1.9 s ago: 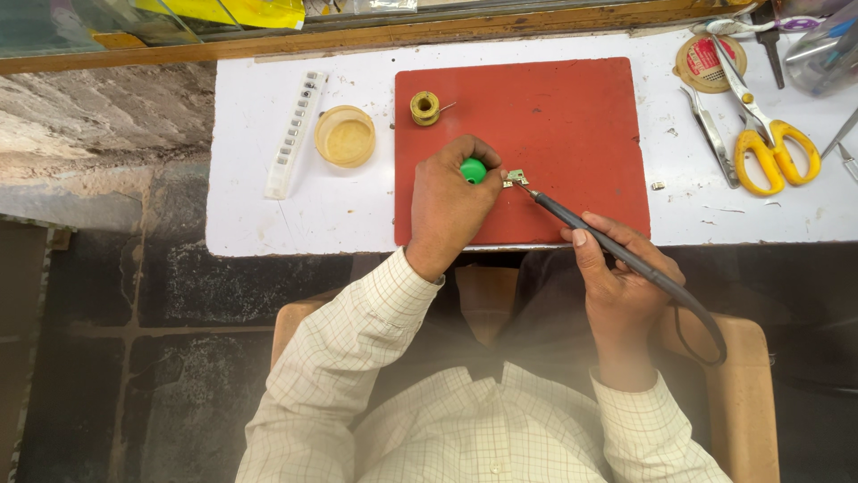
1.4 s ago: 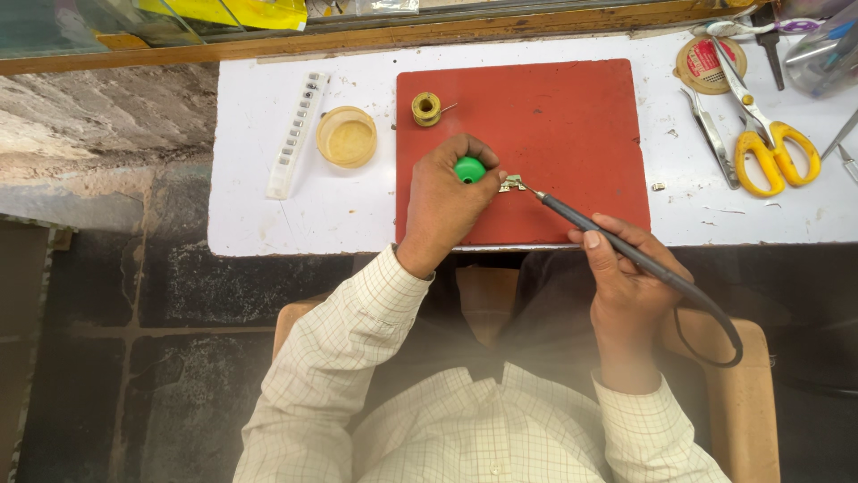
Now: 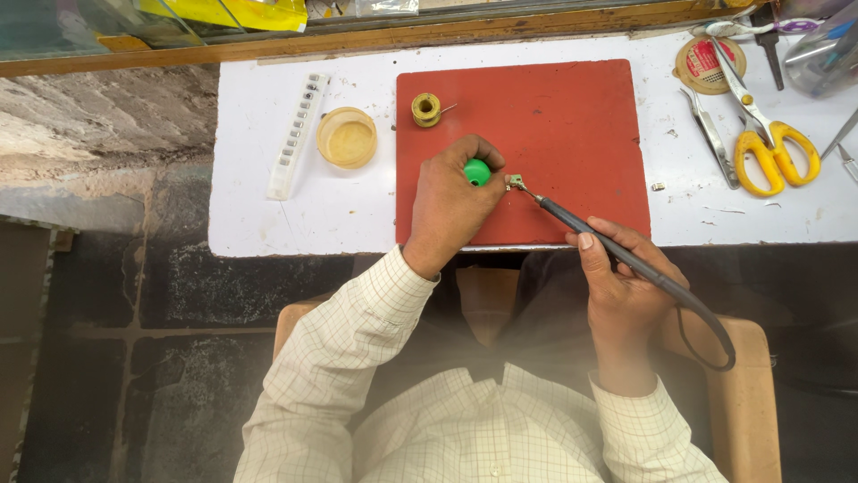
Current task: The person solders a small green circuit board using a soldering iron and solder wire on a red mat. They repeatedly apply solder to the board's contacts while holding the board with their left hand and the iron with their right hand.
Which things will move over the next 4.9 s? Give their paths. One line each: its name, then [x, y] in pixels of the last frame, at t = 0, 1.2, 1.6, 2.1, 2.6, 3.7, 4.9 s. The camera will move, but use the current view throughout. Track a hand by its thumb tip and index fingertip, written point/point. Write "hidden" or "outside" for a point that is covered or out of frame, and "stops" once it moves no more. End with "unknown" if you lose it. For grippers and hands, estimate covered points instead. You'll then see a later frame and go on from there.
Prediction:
gray soldering iron: [606, 241] [621, 238] [630, 248] [633, 257] [612, 254] [605, 251] [598, 253]
green plastic spool: [476, 173] [486, 155] [498, 144] [476, 160] [494, 150] stops
left hand: [509, 176]/[499, 170] [512, 170]/[507, 153] [519, 161]/[520, 142] [508, 174]/[500, 160] [511, 179]/[513, 162] stops
right hand: [586, 236]/[593, 221] [608, 233]/[616, 224] [619, 242]/[632, 236] [625, 249]/[637, 243] [600, 248]/[611, 236] [589, 246]/[596, 233] [583, 246]/[592, 240]

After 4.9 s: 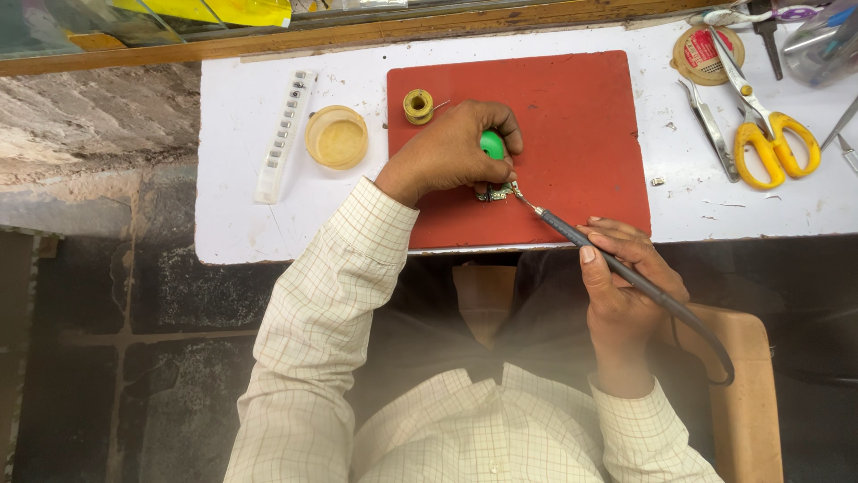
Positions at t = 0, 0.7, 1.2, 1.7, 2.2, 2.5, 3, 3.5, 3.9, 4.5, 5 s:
green plastic spool: [491, 146] [489, 147] [489, 145] [489, 144] [485, 143] [480, 148] [466, 168] [465, 175] [462, 176] stops
left hand: [511, 173]/[511, 155] [510, 172]/[510, 155] [508, 173]/[509, 150] [508, 174]/[510, 148] [505, 171]/[510, 149] [503, 172]/[504, 149] [492, 181]/[490, 150] [489, 185]/[488, 153] stops

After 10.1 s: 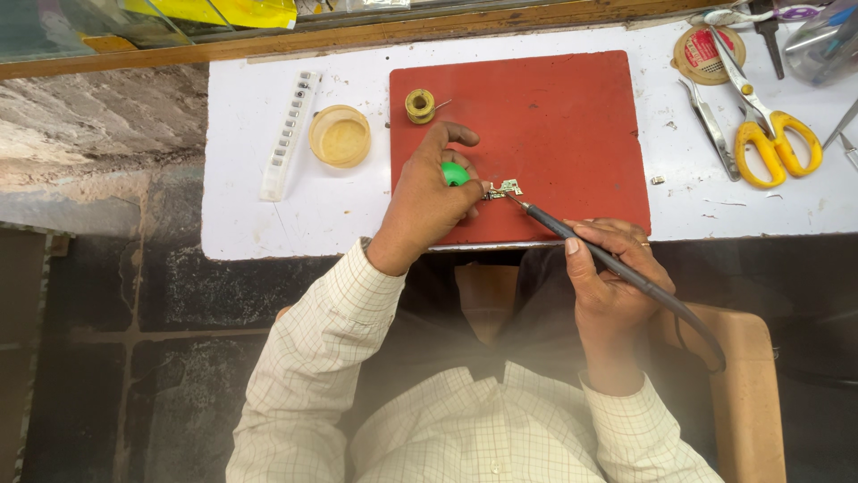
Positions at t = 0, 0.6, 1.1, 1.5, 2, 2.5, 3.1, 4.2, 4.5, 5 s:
gray soldering iron: [587, 247] [588, 247] [588, 248] [602, 247] stops
green plastic spool: [453, 176] [454, 180] [454, 182] [451, 175] [464, 176] [469, 177] stops
left hand: [482, 186]/[475, 144] [480, 193]/[479, 152] [479, 197]/[480, 156] [475, 189]/[477, 147] [490, 183]/[484, 143] [492, 185]/[488, 146] [501, 186]/[486, 149] [494, 183]/[486, 151] stops
right hand: [568, 239]/[576, 230] [570, 240]/[578, 232] [570, 243]/[578, 235] [587, 243]/[596, 234] stops

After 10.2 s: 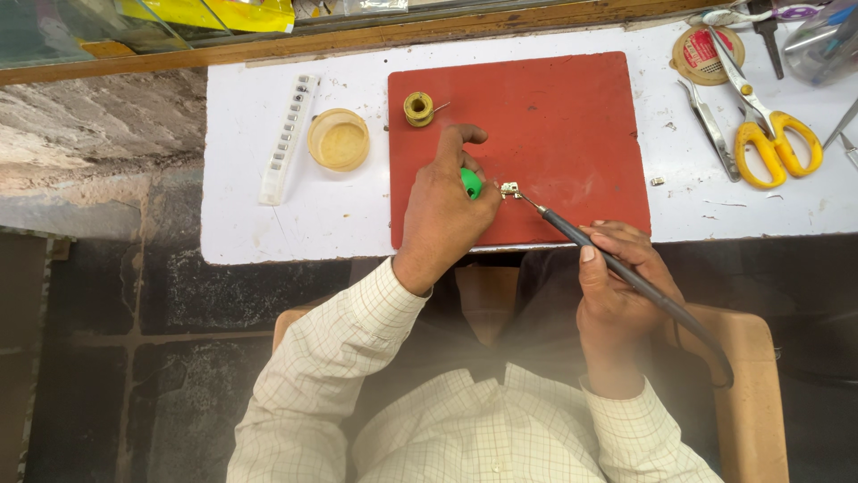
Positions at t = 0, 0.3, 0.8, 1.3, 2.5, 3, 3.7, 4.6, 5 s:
left hand: [491, 185]/[480, 139] [491, 185]/[480, 138] [493, 184]/[477, 137] [491, 186]/[475, 142] [481, 188]/[474, 143] [480, 189]/[472, 143] [478, 193]/[472, 147] stops
right hand: [585, 246]/[598, 241] [578, 245]/[589, 238] [580, 243]/[588, 236] [578, 242]/[585, 234] [572, 240]/[580, 235] stops

